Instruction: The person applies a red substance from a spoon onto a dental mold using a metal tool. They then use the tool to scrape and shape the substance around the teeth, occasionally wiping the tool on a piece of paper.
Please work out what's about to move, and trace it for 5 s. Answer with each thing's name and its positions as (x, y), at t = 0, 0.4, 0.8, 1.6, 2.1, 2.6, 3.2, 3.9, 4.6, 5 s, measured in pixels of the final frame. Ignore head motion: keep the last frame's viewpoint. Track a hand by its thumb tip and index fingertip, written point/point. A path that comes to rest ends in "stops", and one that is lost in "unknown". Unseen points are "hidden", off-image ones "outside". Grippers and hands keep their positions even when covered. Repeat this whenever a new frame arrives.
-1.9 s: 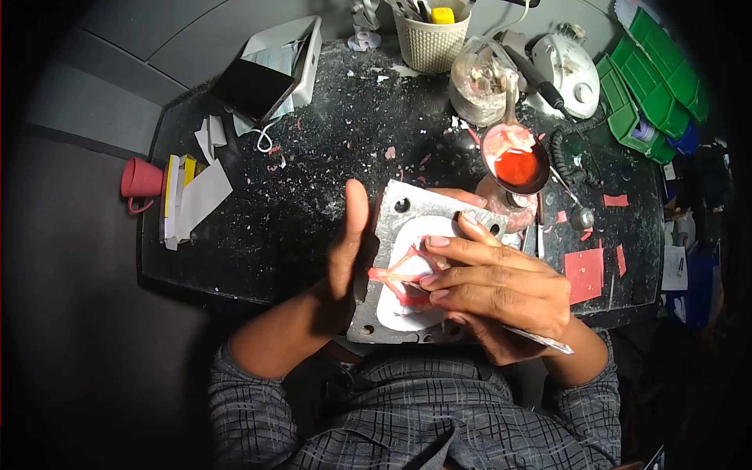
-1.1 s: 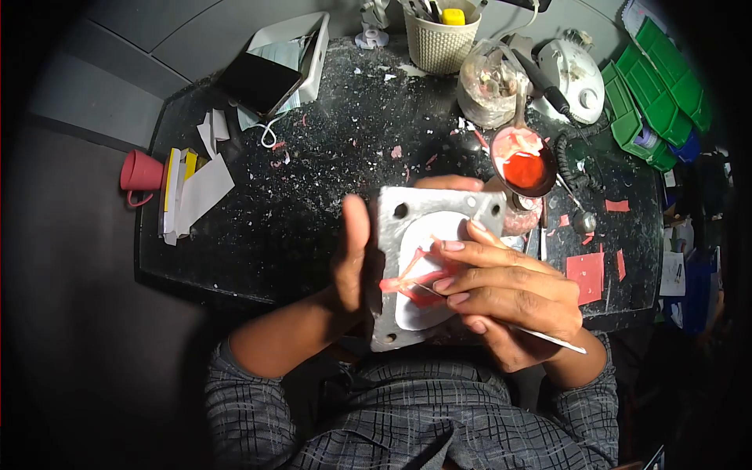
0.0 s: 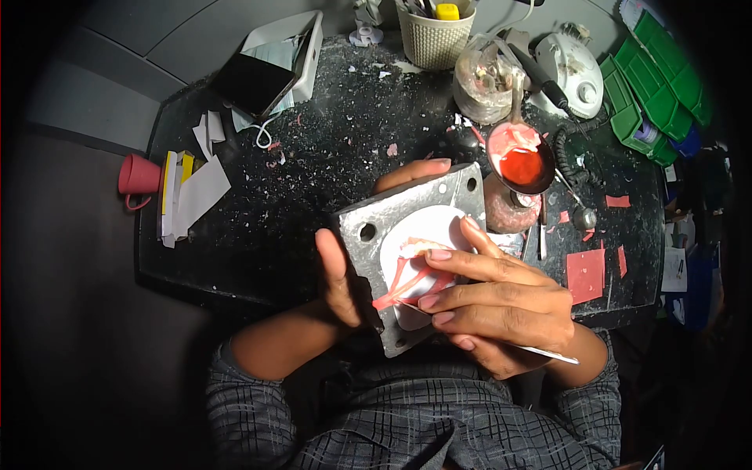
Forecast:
square metal dental flask with wax denture mold: (417, 258) (417, 258) (420, 259) (427, 265) (431, 269) (426, 265) (424, 262) (426, 261) (420, 255) (424, 255)
metal wax carving tool: (493, 337) (493, 336) (495, 332) (506, 334) (501, 328) (500, 324) (507, 321) (528, 312) (540, 326) (516, 318)
left hand: (279, 224)/(433, 164) (286, 218)/(436, 164) (284, 206)/(442, 162) (327, 172)/(472, 187) (340, 176)/(477, 190) (340, 171)/(475, 194) (349, 168)/(472, 195) (347, 164)/(461, 193) (333, 159)/(457, 180) (337, 166)/(453, 183)
right hand: (444, 328)/(437, 314) (449, 322)/(438, 310) (450, 311)/(441, 303) (450, 340)/(453, 314) (445, 318)/(447, 298) (452, 303)/(449, 291) (458, 299)/(460, 291) (472, 289)/(477, 282) (477, 339)/(489, 298) (453, 296)/(463, 278)

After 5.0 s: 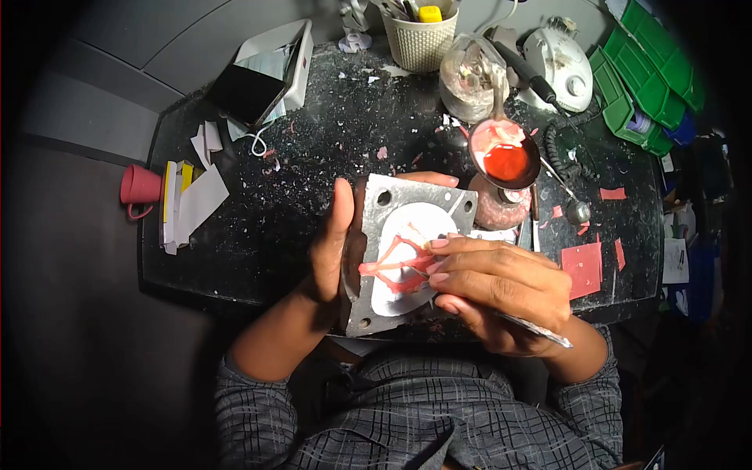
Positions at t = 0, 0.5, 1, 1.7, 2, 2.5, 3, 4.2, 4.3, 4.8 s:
metal wax carving tool: (501, 313) (497, 306) (499, 305) (504, 305) (505, 305) (498, 304) (506, 304) (514, 316) (536, 310) (502, 312)
left hand: (322, 171)/(439, 182) (319, 166)/(439, 182) (322, 166)/(438, 182) (346, 167)/(442, 189) stops
right hand: (438, 292)/(445, 273) (441, 287)/(447, 271) (444, 284)/(450, 269) (458, 279)/(453, 269) (461, 282)/(457, 272) (457, 285)/(455, 271) (456, 286)/(460, 272) (466, 324)/(459, 246) (504, 337)/(486, 242) (449, 304)/(455, 275)

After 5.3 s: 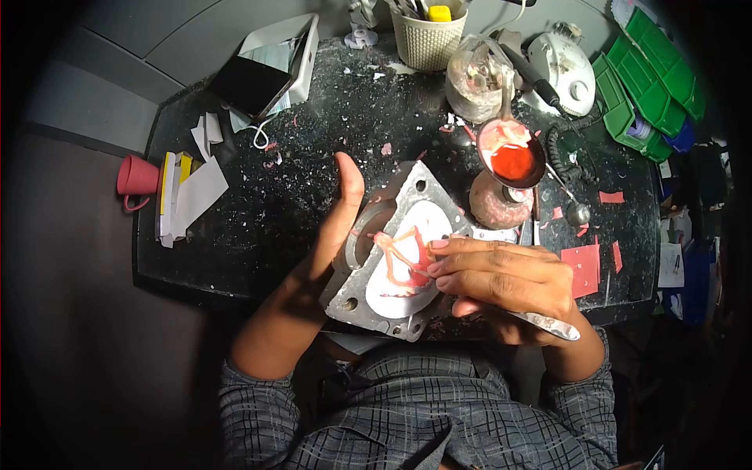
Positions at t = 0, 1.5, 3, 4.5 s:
square metal dental flask with wax denture mold: (399, 253) (412, 256) (418, 261) (410, 251)
metal wax carving tool: (505, 309) (543, 322) (491, 323) (504, 326)
left hand: (334, 155)/(444, 189) (298, 167)/(458, 191) (326, 170)/(462, 199) (323, 162)/(457, 196)
right hand: (452, 308)/(452, 281) (490, 343)/(501, 310) (448, 300)/(441, 283) (451, 323)/(452, 291)

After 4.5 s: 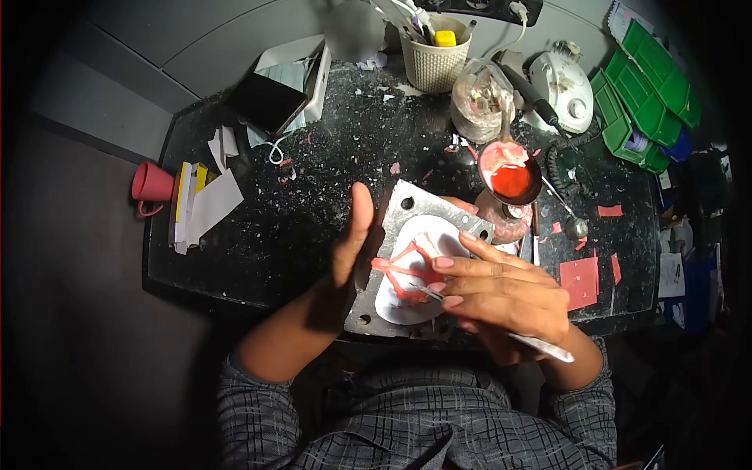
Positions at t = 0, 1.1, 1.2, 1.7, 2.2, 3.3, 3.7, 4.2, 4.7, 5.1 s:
square metal dental flask with wax denture mold: (416, 263) (415, 260) (415, 260) (417, 259) (398, 245) (413, 247) (407, 248) (418, 250) (419, 253) (411, 250)
metal wax carving tool: (501, 329) (518, 305) (516, 304) (498, 314) (575, 302) (483, 325) (489, 325) (505, 318) (489, 325) (483, 322)
left hand: (338, 180)/(460, 212) (331, 179)/(457, 204) (330, 178)/(456, 203) (330, 180)/(455, 202) (320, 235)/(420, 156) (365, 263)/(429, 162) (352, 251)/(428, 166) (367, 234)/(436, 172) (372, 238)/(435, 169) (355, 229)/(431, 168)
right hand: (452, 326)/(453, 297) (469, 298)/(462, 288) (470, 299)/(463, 287) (457, 299)/(448, 285) (522, 339)/(517, 308) (439, 311)/(435, 298) (445, 306)/(440, 296) (454, 307)/(455, 293) (437, 312)/(438, 297) (438, 307)/(437, 294)

